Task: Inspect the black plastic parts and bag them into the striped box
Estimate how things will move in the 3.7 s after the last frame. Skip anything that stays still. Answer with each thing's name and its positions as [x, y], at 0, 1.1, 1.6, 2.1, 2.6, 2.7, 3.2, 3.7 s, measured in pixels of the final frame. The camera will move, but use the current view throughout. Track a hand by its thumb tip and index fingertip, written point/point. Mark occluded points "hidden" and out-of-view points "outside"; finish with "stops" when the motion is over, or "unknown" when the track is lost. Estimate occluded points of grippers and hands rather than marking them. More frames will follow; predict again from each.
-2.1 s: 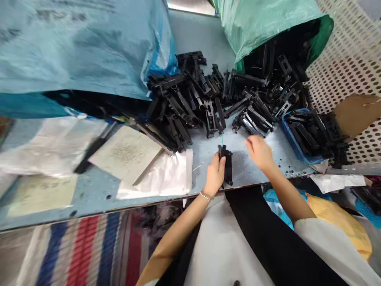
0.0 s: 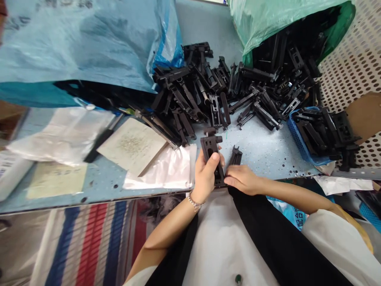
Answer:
black plastic part: [235, 159] [235, 159] [239, 168] [257, 160] stops
black plastic part: [213, 157] [227, 154] [221, 156] [243, 157] stops
black plastic part: hidden hidden hidden [204, 159] [232, 152] [232, 154] [236, 169] [232, 165]
left hand: [217, 149]/[218, 148] [231, 146]/[229, 136] [219, 142]/[226, 150] [199, 153]/[198, 144] [233, 154]/[232, 145] [234, 152]/[234, 147] [223, 149]/[216, 132] [197, 155]/[186, 144]
right hand: [223, 179]/[229, 183] [237, 156]/[234, 148] [233, 160]/[232, 150] [250, 135]/[244, 129] [239, 147]/[237, 152] [244, 147]/[244, 149] [234, 151]/[234, 162] [226, 158]/[226, 158]

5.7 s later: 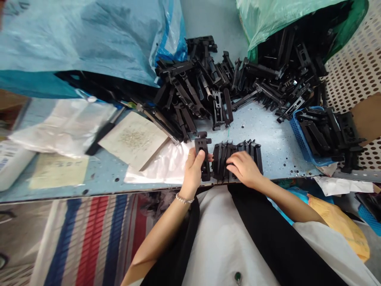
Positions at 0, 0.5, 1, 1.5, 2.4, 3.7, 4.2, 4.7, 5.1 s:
black plastic part: [219, 161] [219, 161] [219, 161] [219, 161] [219, 161] [219, 161] [223, 167] [226, 155] [196, 155]
black plastic part: [204, 156] [209, 190] [202, 144] [177, 143] [201, 139] [187, 161] [142, 229] hidden hidden
small clear plastic bag: hidden hidden [179, 162] [167, 169] [181, 157] [184, 158] [143, 230] hidden hidden
left hand: [203, 150]/[207, 152] [216, 167]/[225, 186] [176, 160]/[176, 164] [172, 171]/[170, 169] [186, 167]/[183, 171] [190, 186]/[197, 165] [143, 226]/[150, 211] [209, 164]/[210, 164] [199, 161]/[198, 163]
right hand: [227, 165]/[227, 166] [231, 175]/[220, 170] [209, 163]/[207, 161] [182, 156]/[181, 159] [205, 152]/[203, 157] [191, 180]/[192, 177] [227, 157]/[212, 156] [238, 145]/[232, 143] [206, 167]/[206, 170]

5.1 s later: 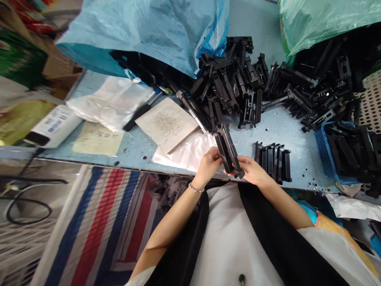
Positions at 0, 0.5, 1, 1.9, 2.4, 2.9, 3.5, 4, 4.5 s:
black plastic part: [261, 156] [261, 156] [261, 156] [261, 156] [261, 156] [247, 163] [215, 144] [215, 158] [219, 162]
black plastic part: [227, 149] [234, 146] [263, 160] [238, 160] [184, 212] hidden hidden hidden hidden
small clear plastic bag: [221, 159] [223, 160] [233, 155] [233, 151] [184, 211] hidden hidden hidden hidden
left hand: [224, 156]/[222, 158] [223, 157]/[223, 158] [223, 161]/[231, 151] [230, 181]/[246, 174] [175, 209]/[188, 204] [205, 158]/[206, 160] [201, 156]/[202, 159] [188, 156]/[197, 144] [197, 164]/[202, 156]
right hand: [234, 162]/[230, 166] [237, 159]/[234, 162] [252, 171]/[247, 176] [240, 169]/[240, 172] [261, 163]/[263, 152] [256, 168]/[257, 165] [226, 153]/[227, 154] [223, 166]/[224, 171] [222, 166]/[217, 167]

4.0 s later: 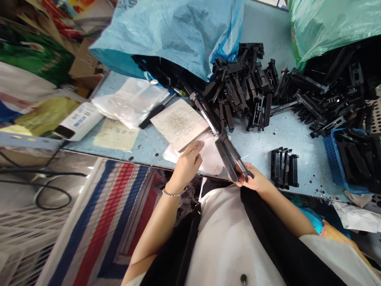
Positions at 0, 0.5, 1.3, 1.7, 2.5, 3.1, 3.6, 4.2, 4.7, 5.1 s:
black plastic part: [292, 169] [292, 169] [292, 169] [292, 169] [292, 169] [292, 169] [292, 169] [289, 170] [253, 152] [219, 142]
black plastic part: [277, 167] [277, 167] [277, 167] [273, 168] [232, 149] [245, 175] [233, 190] hidden hidden hidden
black plastic part: [231, 157] [230, 162] [223, 189] [187, 195] hidden hidden hidden hidden hidden hidden
small clear plastic bag: [211, 155] [212, 154] [213, 175] [187, 195] hidden hidden hidden hidden hidden hidden
small clear plastic bag: hidden hidden hidden [208, 157] [211, 157] [222, 150] [215, 172] hidden hidden hidden
left hand: [198, 155]/[206, 144] [206, 163]/[211, 156] [210, 203]/[222, 189] [188, 191]/[189, 191] [217, 160]/[213, 161] [222, 168]/[231, 150] [224, 206]/[231, 193] [209, 171]/[210, 167] [208, 153]/[204, 153] [201, 152]/[198, 152]
right hand: [231, 167]/[231, 171] [229, 166]/[224, 167] [239, 186]/[231, 177] [279, 159]/[267, 154] [231, 159]/[229, 160] [244, 179]/[240, 186] [234, 196]/[226, 188] [290, 176]/[294, 173] [249, 160]/[245, 157] [220, 149]/[219, 148]

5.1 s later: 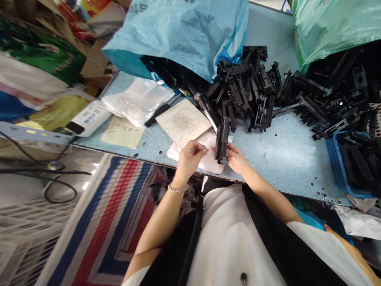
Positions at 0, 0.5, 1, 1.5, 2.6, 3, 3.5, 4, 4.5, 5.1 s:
black plastic part: [222, 141] [228, 164] [229, 162] [186, 199] hidden hidden hidden hidden hidden hidden
black plastic part: [262, 113] [262, 113] [262, 113] [262, 113] [280, 163] [278, 152] [288, 149] [270, 157] [285, 160] [323, 168]
black plastic part: hidden hidden hidden hidden [266, 123] [266, 123] [266, 123] [260, 128] [268, 157] [257, 148]
small clear plastic bag: [210, 156] [213, 152] [227, 153] [186, 199] hidden hidden hidden hidden hidden hidden
left hand: [204, 150]/[201, 150] [200, 153]/[207, 143] [230, 185]/[241, 171] [191, 191]/[192, 192] [279, 164]/[270, 162] [273, 146]/[270, 148] [275, 153]/[265, 146] [265, 162]/[258, 157] [264, 141]/[265, 151] [251, 133]/[247, 134]
right hand: [222, 148]/[222, 147] [229, 168]/[225, 173] [229, 170]/[227, 166] [261, 135]/[264, 127] [280, 156]/[280, 151] [260, 179]/[262, 170] [282, 169]/[275, 173] [256, 129]/[253, 129] [261, 146]/[262, 143] [248, 161]/[250, 163]

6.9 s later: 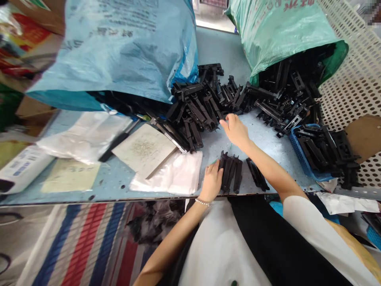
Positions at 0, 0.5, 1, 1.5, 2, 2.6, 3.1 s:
black plastic part: [226, 171] [234, 176] stops
black plastic part: [223, 118] [215, 147] [225, 160] [207, 160] [220, 173] [222, 167] [224, 161]
black plastic part: hidden hidden hidden hidden [203, 109] [226, 160] [209, 162]
left hand: [220, 168]/[220, 159] [205, 147]/[215, 133] [229, 162]/[221, 149] [209, 152]/[207, 150] [219, 157]/[216, 149] [232, 161]/[228, 156] [212, 153]/[213, 150]
right hand: [219, 123]/[222, 123] [223, 155]/[221, 164] [231, 151]/[231, 156] [214, 174]/[221, 178] [210, 115]/[211, 112] [230, 139]/[231, 148] [211, 184]/[218, 184]

